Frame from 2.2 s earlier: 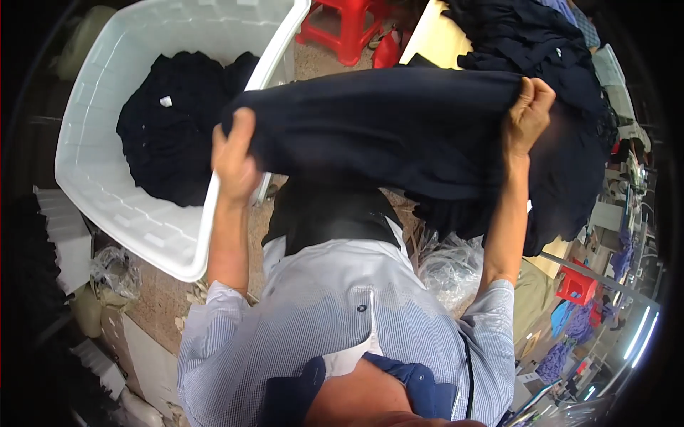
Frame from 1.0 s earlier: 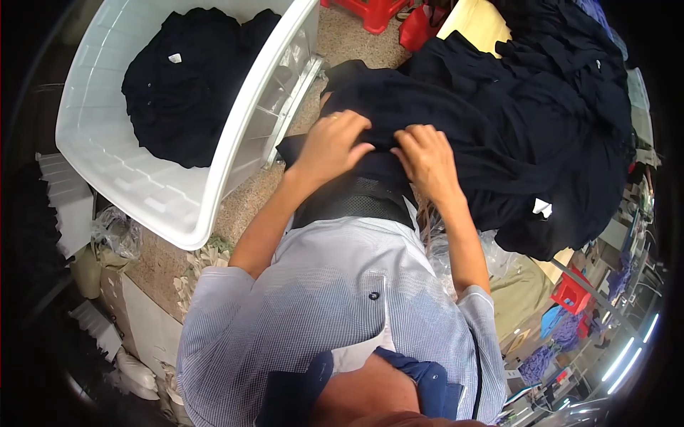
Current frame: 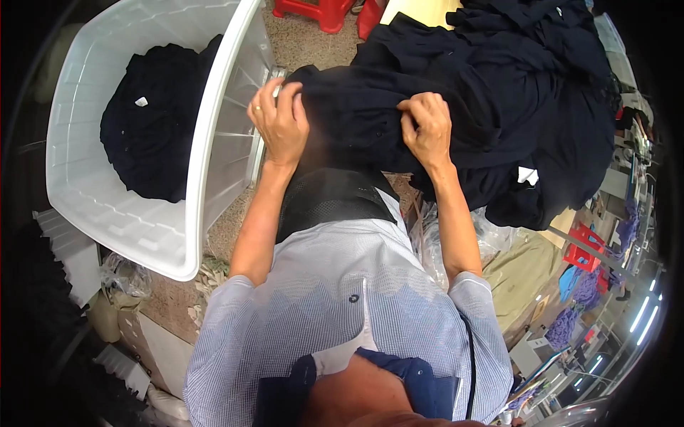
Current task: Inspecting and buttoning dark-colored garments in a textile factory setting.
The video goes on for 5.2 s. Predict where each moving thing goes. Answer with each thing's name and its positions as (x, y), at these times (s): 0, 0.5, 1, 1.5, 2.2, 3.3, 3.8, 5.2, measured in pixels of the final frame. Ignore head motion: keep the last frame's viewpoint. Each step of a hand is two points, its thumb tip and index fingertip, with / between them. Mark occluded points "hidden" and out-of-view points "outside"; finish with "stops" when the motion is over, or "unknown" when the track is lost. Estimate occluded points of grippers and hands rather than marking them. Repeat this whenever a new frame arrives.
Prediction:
dark navy button-up garment: (379, 115) (382, 111) (396, 105) (396, 105) (393, 105) (399, 104) (394, 101) (390, 101)
left hand: (300, 95)/(300, 88) (353, 110)/(356, 88) (397, 108)/(401, 101) (401, 106)/(401, 100) (399, 103)/(397, 97) (396, 108)/(397, 100) (389, 102)/(389, 96) (386, 105)/(386, 98)
right hand: (407, 111)/(405, 107) (396, 120)/(395, 103) (398, 124)/(398, 113) (401, 126)/(401, 116) (404, 123)/(398, 110) (396, 127)/(393, 120) (397, 117)/(397, 111) (393, 120)/(393, 113)

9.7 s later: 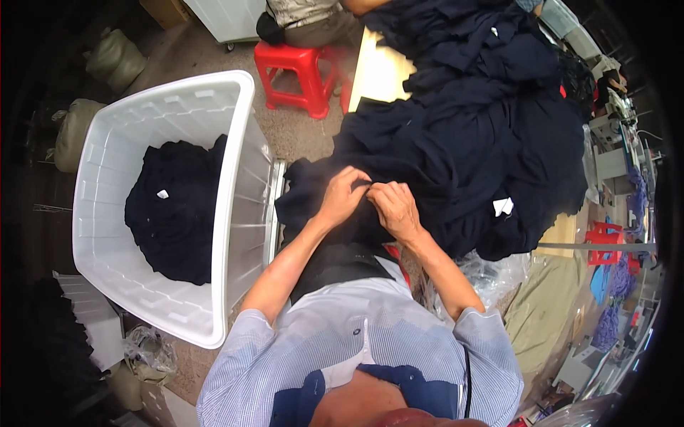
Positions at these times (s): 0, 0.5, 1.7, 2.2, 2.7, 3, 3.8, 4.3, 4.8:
left hand: (366, 187)/(367, 180) (362, 186)/(365, 179) (364, 190)/(365, 181) (365, 186)/(366, 179) (366, 182)/(368, 175) (365, 181)/(366, 172) (357, 190)/(358, 182) stops
right hand: (374, 201)/(372, 196) (369, 191)/(370, 187) (371, 193)/(374, 187) (372, 188)/(376, 178) (373, 186)/(380, 176) (372, 182)/(377, 173) (384, 185)/(380, 178) (367, 201)/(368, 196) (368, 200)/(365, 194)

